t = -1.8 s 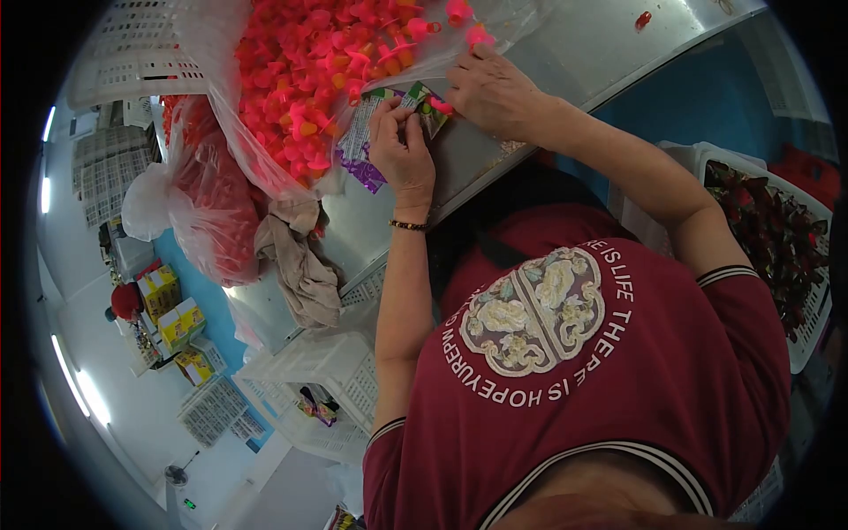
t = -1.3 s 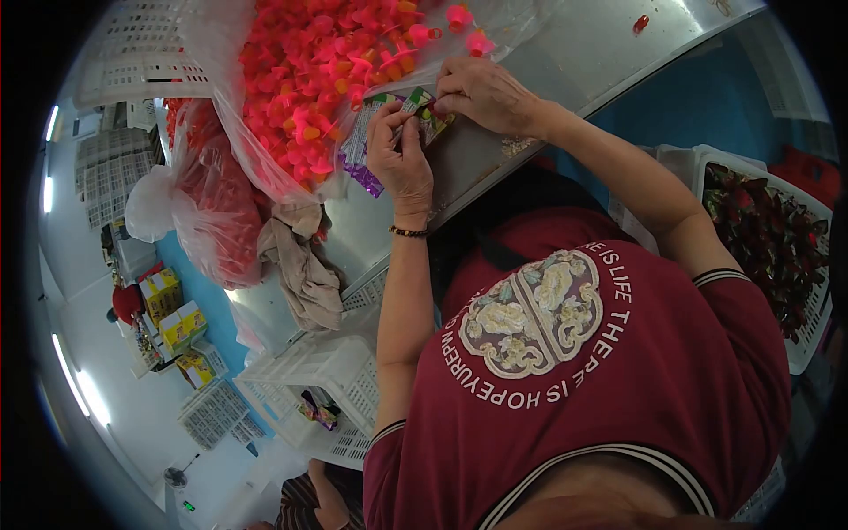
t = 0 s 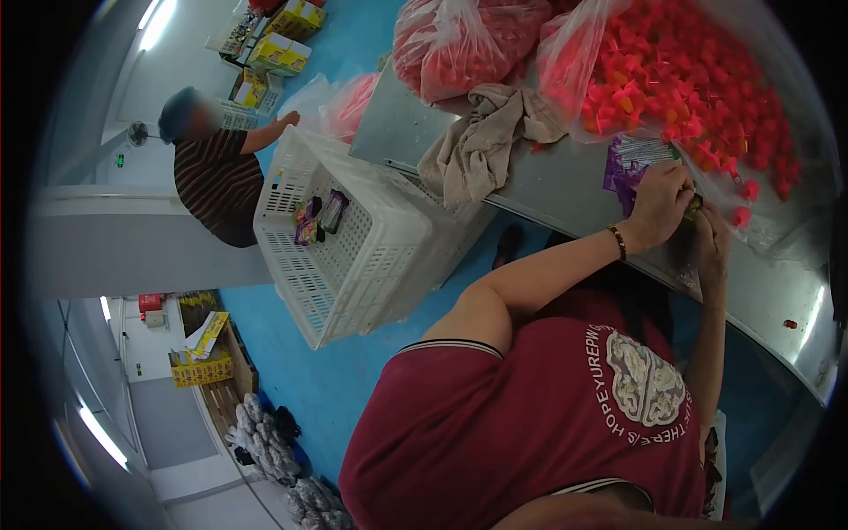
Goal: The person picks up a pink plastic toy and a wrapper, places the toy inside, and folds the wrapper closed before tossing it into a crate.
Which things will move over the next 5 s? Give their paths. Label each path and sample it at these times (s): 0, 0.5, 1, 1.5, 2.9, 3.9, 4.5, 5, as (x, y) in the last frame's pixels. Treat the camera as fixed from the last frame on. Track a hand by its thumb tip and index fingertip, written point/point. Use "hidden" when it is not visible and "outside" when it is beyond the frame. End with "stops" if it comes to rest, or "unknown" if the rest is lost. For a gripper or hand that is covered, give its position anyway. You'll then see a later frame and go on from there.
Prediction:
purple and green foil wrapper: (690, 212) (707, 216) (746, 305) hidden hidden hidden hidden hidden
pink plastic toy: (741, 216) (741, 216) (741, 216) (741, 216) (729, 210) (721, 212) (697, 204) (692, 203)
left hand: (686, 191)/(683, 188) (684, 165)/(681, 167) (677, 222)/(688, 203) (677, 221)/(686, 201) (680, 204)/(682, 197) (678, 196)/(678, 193) stops
right hand: (698, 212)/(694, 203) (736, 233)/(734, 221) (762, 312)/(764, 308) outside (735, 211)/(741, 206) (723, 229)/(728, 228) (704, 227)/(710, 221) (705, 218)/(709, 215)

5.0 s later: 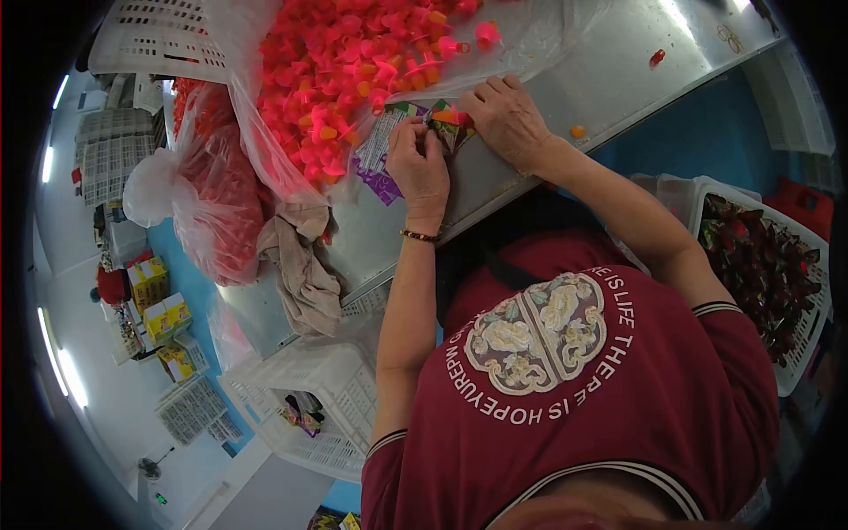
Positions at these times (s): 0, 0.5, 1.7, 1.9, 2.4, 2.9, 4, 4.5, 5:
purple and green foil wrapper: (445, 134) (447, 131) (437, 141) (448, 155) (628, 109) (806, 289) hidden hidden hidden
pink plastic toy: (486, 34) (486, 34) (486, 34) (486, 34) (486, 34) (486, 34) (490, 22) (494, 88) (449, 101)
purple and green foil wrapper: hidden hidden hidden hidden (439, 134) (439, 134) (455, 124) (444, 129) (438, 130)
left hand: (429, 133)/(425, 132) (430, 130)/(426, 128) (422, 130)/(420, 129) (406, 123)/(408, 122) (432, 154)/(429, 143) (440, 157)/(432, 147) (441, 126)/(436, 122) (430, 133)/(424, 132) (423, 135)/(419, 134)
right hand: (476, 112)/(475, 106) (469, 106)/(466, 100) (450, 136)/(437, 121) (448, 124)/(444, 109) (663, 88)/(662, 88) (803, 290)/(803, 295) (480, 38)/(476, 26) (505, 79)/(504, 69) (468, 104)/(466, 100)

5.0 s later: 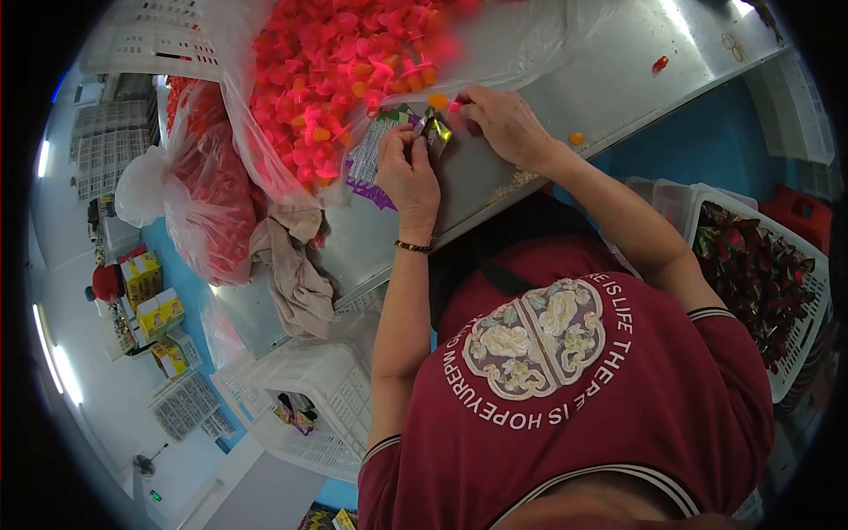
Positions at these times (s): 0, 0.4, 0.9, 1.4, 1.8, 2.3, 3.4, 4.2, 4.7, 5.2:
purple and green foil wrapper: (433, 134) (426, 135) (436, 138) (443, 134) (456, 128) (440, 151) (732, 148) hidden hidden hidden
left hand: (418, 139)/(414, 138) (413, 138)/(408, 139) (410, 145)/(405, 146) (421, 148)/(422, 150) (434, 143)/(434, 144) (422, 149)/(416, 147) (420, 150)/(408, 132) (423, 149)/(416, 128) (424, 152)/(415, 129) (421, 149)/(411, 135)
right hand: (465, 108)/(463, 104) (463, 120)/(457, 106) (440, 127)/(427, 123) (444, 136)/(427, 123) (458, 131)/(446, 129) (443, 136)/(440, 130) (756, 167)/(757, 166) (732, 165)/(737, 158) (363, 82)/(353, 59) (453, 46)/(447, 29)

